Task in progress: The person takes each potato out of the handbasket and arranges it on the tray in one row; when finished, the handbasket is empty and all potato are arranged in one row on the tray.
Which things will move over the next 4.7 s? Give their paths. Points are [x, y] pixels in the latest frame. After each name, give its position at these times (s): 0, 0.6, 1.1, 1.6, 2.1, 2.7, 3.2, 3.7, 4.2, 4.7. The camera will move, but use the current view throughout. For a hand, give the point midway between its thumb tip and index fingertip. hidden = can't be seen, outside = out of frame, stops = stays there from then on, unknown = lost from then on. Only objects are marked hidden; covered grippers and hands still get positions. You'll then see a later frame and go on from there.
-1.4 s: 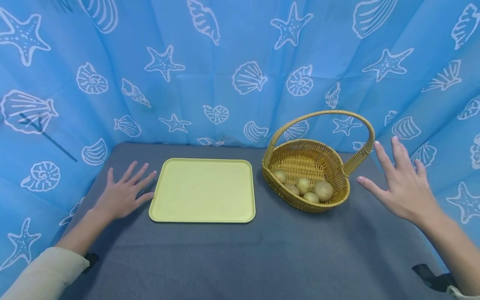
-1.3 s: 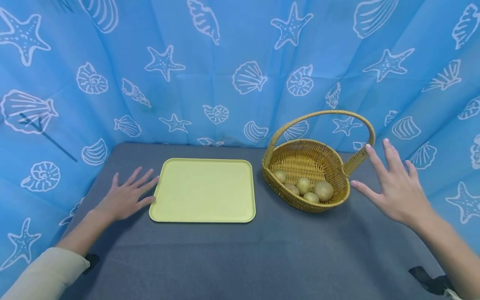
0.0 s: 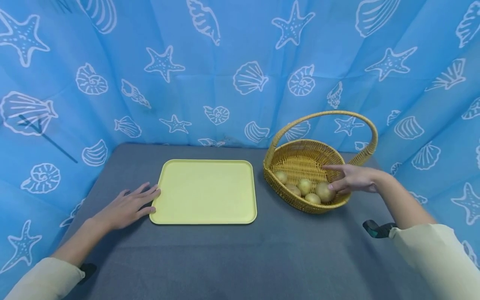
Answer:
large oval potato: [325, 193] [326, 195] [326, 195] [325, 195] [317, 183] [276, 184] [224, 202] [190, 209] [176, 211] [170, 212]
right hand: [330, 177] [325, 183] [326, 189] [328, 191] [323, 176] [284, 177] [231, 196] [196, 202] [182, 206] [179, 207]

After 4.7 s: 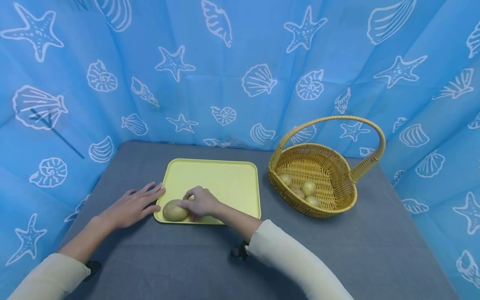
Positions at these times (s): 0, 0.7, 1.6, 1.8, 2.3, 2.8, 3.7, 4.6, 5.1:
small round potato: [312, 202] [312, 202] [312, 202] [312, 202] [312, 202] [312, 202] [309, 193] [259, 191] [219, 208]
right hand: [184, 206] [210, 203] [312, 190] [319, 193] [321, 196] [317, 200] [314, 191] [265, 189] [225, 206]

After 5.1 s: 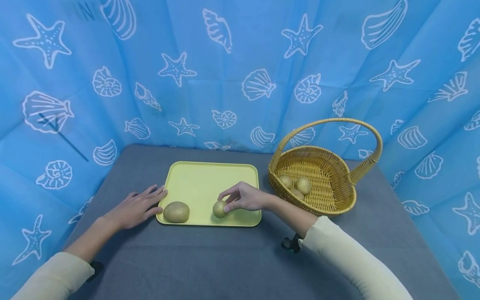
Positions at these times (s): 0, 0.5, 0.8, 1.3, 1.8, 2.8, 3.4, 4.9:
small round potato: [220, 209] [200, 214] stops
round pale potato: [303, 185] [303, 185] [303, 185] [303, 185] [303, 185] [303, 184] [300, 184] [287, 187]
right hand: [226, 207] [205, 212] [201, 210] [215, 210] [270, 190] [307, 181] [306, 181] [291, 183]

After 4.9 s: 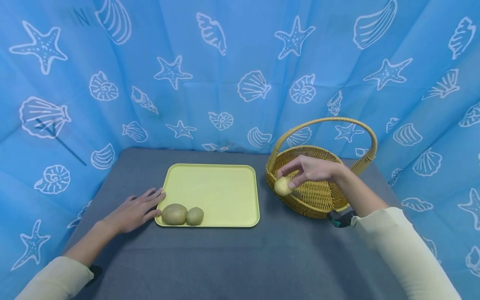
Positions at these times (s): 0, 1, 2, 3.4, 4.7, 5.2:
round pale potato: [283, 187] [214, 217] [209, 214] stops
right hand: [287, 183] [217, 215] [232, 205] [303, 190] stops

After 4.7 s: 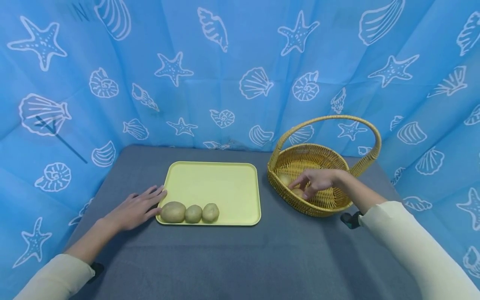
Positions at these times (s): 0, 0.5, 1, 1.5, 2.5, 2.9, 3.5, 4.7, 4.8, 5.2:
lumpy brown potato: [298, 193] [296, 192] [294, 190] [296, 188] [257, 203] [236, 215] [227, 214] stops
right hand: [301, 194] [302, 191] [297, 194] [298, 190] [259, 205] [237, 216] [230, 213] [286, 177] [290, 174] [294, 170]

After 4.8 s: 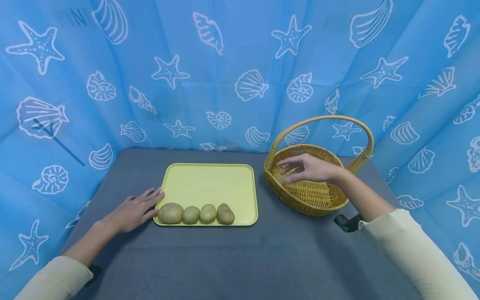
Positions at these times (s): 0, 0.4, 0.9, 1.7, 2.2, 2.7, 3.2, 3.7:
yellowish oval potato: [279, 178] [279, 178] [279, 178] [279, 178] [286, 177] [290, 180] [271, 196] [250, 209]
right hand: [286, 174] [290, 170] [285, 175] [284, 176] [291, 174] [294, 177] [274, 193] [254, 206]

